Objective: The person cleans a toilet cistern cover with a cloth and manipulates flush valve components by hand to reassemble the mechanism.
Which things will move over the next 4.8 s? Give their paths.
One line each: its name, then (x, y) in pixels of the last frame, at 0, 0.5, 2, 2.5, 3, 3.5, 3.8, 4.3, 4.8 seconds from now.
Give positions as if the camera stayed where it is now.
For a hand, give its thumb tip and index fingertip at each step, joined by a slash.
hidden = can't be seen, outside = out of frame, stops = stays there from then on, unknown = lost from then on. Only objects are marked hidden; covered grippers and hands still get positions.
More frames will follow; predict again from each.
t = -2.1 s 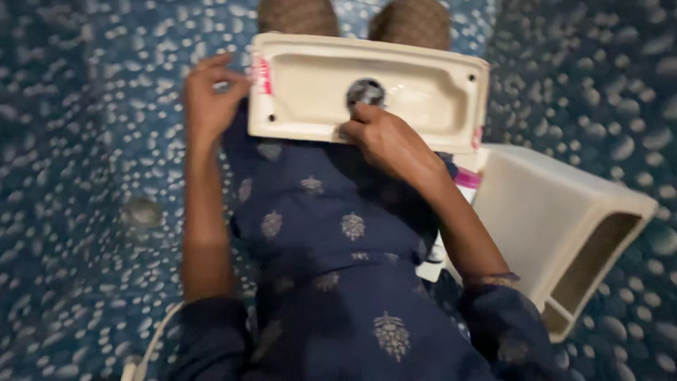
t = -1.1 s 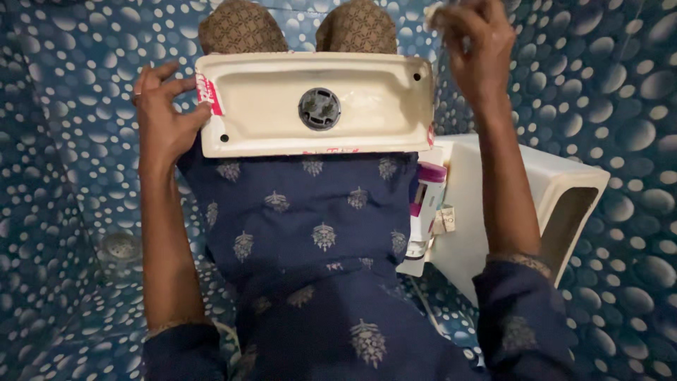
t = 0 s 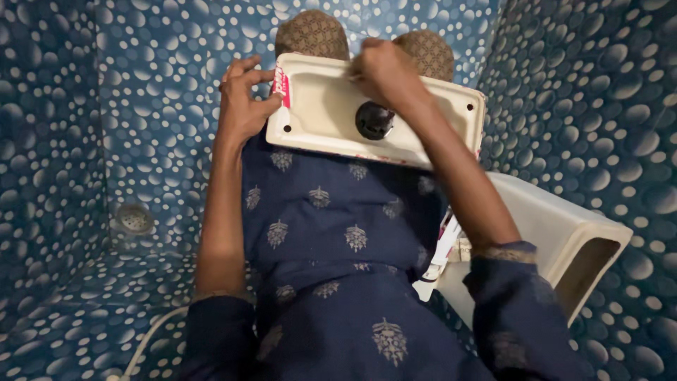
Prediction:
cream toilet cistern lid: (376, 112) (378, 113) (372, 111) (375, 113) (375, 116) (379, 114) (380, 116) (378, 117) (360, 116)
small crumpled whitish cloth: (354, 72) (540, 97) (334, 116) (343, 117) (337, 124) (400, 101) (487, 116) (478, 118) (387, 111)
left hand: (277, 99)/(273, 76) (282, 97)/(278, 74) (279, 98)/(271, 77) (279, 98)/(273, 77) (281, 100)/(276, 77) (281, 99)/(275, 75) (282, 98)/(278, 75) (282, 97)/(277, 73) (333, 121)/(335, 101)
right hand: (356, 76)/(353, 71) (552, 101)/(551, 96) (335, 113)/(344, 99) (343, 101)/(351, 101) (340, 108)/(349, 104) (400, 105)/(411, 93) (499, 122)/(505, 123) (486, 127)/(480, 116) (395, 114)/(390, 110)

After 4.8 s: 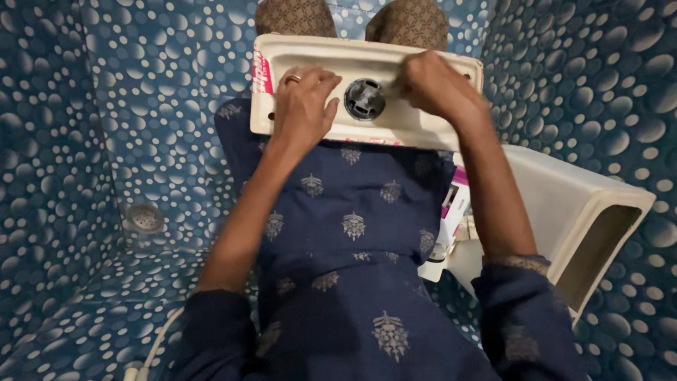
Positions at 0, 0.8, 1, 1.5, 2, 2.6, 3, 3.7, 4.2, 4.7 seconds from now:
small crumpled whitish cloth: (394, 87) (403, 72) (387, 108) (397, 107) (382, 114) (359, 116) (360, 110) (361, 105) (368, 83) (400, 81)
left hand: (337, 100)/(339, 78) (341, 102)/(341, 80) (343, 102)/(343, 77) (344, 106)/(343, 79) (345, 110)/(348, 82) (336, 100)/(344, 93) (325, 92)/(344, 80) stops
right hand: (403, 89)/(396, 86) (407, 75)/(408, 72) (393, 114)/(393, 104) (394, 120)/(389, 109) (382, 118)/(393, 110) (359, 118)/(363, 107) (358, 119)/(355, 113) (370, 116)/(363, 113) (371, 83)/(365, 77) (403, 87)/(390, 87)

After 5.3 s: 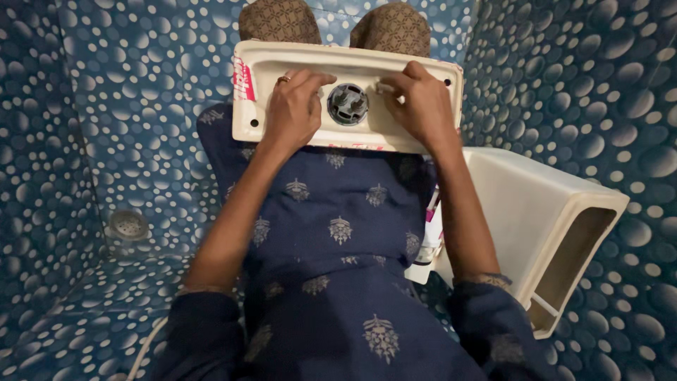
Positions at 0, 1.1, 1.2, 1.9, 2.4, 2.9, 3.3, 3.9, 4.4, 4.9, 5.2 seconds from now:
small crumpled whitish cloth: (385, 89) (355, 114) (352, 115) (361, 121) (352, 87) (348, 98) (348, 98) (341, 93) (359, 81) (370, 67) (353, 80)
left hand: (313, 95)/(332, 80) (321, 96)/(334, 80) (329, 95)/(335, 80) (350, 108)/(351, 98) (321, 88)/(323, 76) stops
right hand: (387, 98)/(381, 86) (357, 123)/(360, 105) (359, 123)/(360, 107) (372, 115)/(368, 102) (370, 82)/(356, 81) (360, 106)/(348, 89) (364, 93)/(357, 100) (356, 97)/(352, 98) (370, 88)/(363, 81) (379, 72)/(376, 54) (365, 73)/(355, 60)

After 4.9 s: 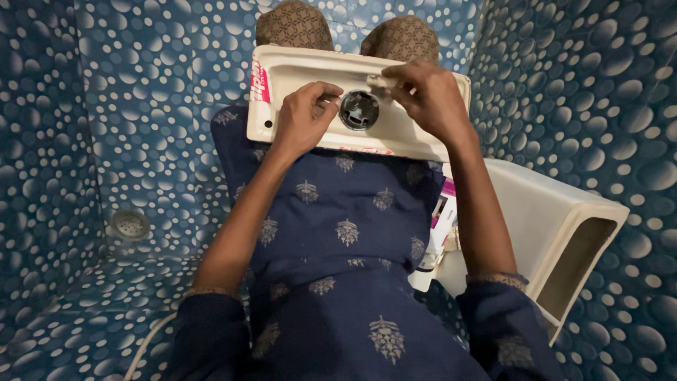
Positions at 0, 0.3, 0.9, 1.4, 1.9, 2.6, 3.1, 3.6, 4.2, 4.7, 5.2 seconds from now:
small crumpled whitish cloth: (381, 83) (363, 93) (394, 113) (377, 128) (490, 62) (486, 73) (308, 55) (351, 77) (474, 82) (456, 102) (488, 75)
left hand: (336, 102)/(338, 92) (335, 103)/(338, 92) (339, 105)/(341, 95) (338, 105)/(339, 96) (338, 103)/(339, 93) (331, 101)/(335, 89) (251, 88)/(231, 60) (253, 88)/(229, 60) (256, 89)/(234, 58) (266, 82)/(247, 47) (266, 84)/(244, 51)
right hand: (390, 88)/(388, 70) (375, 88)/(366, 75) (405, 111)/(393, 105) (382, 138)/(379, 128) (479, 81)/(490, 72) (486, 83)/(500, 62) (326, 53)/(331, 43) (355, 78)/(351, 72) (485, 84)/(479, 86) (474, 105)/(474, 96) (485, 94)/(481, 82)

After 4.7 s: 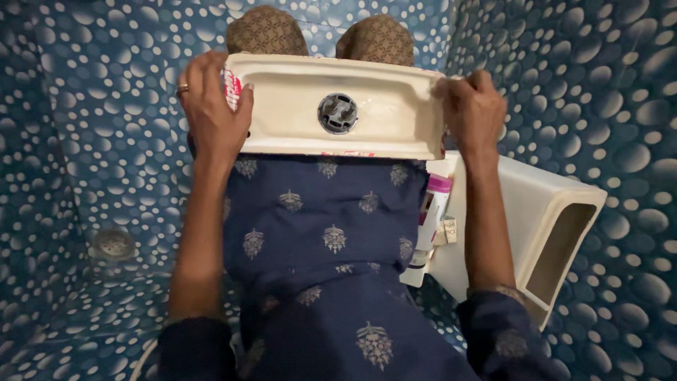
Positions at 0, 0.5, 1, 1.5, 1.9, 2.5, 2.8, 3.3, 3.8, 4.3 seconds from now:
cream toilet cistern lid: (336, 107) (338, 108) (341, 104) (337, 103) (337, 99) stops
small crumpled whitish cloth: (442, 89) (473, 59) (449, 77) (430, 74) (433, 72) (245, 77) (250, 127) (232, 130) (227, 134) (232, 130)
left hand: (246, 88)/(222, 54) (247, 89)/(220, 57) (253, 92)/(213, 48) (232, 88)/(222, 87) (220, 84)/(217, 85) stops
right hand: (461, 91)/(460, 82) (471, 79)/(465, 67) (453, 85)/(451, 75) (433, 84)/(436, 72) (438, 86)/(440, 74) (254, 80)/(250, 63) (255, 117)/(254, 109) (240, 128)/(232, 119) (241, 137)/(233, 127) (249, 129)/(236, 120)

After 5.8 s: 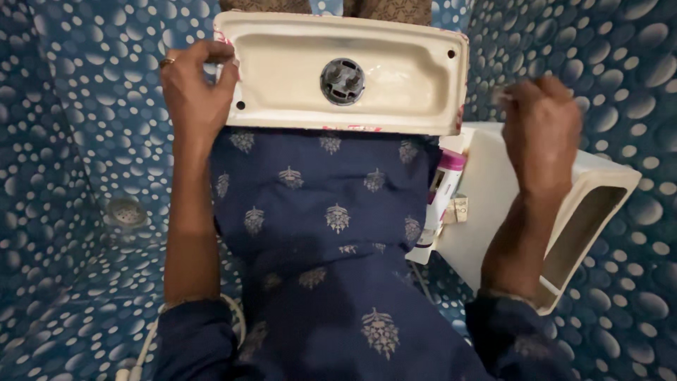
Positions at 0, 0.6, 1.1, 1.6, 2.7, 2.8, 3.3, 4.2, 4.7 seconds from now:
cream toilet cistern lid: (342, 75) (337, 73) (342, 82) (343, 78) (342, 72) (344, 75) (337, 75) (338, 83) (322, 99)
small crumpled whitish cloth: (501, 97) (468, 104) (465, 98) (456, 91) (237, 26) (273, 37) (477, 37) (470, 31) (410, 46)
left hand: (231, 62)/(227, 53) (225, 69)/(219, 47) (239, 71)/(208, 30) (213, 64)/(205, 42) (217, 69)/(213, 62) (219, 68)/(214, 61) (239, 62)/(234, 52) (236, 54)/(211, 23) (269, 56)/(246, 27)
right hand: (500, 103)/(497, 101) (481, 110)/(478, 99) (473, 106)/(473, 98) (459, 98)/(464, 92) (247, 40)/(245, 35) (276, 35)/(276, 32) (487, 35)/(490, 35) (471, 56)/(463, 34) (414, 62)/(409, 43)

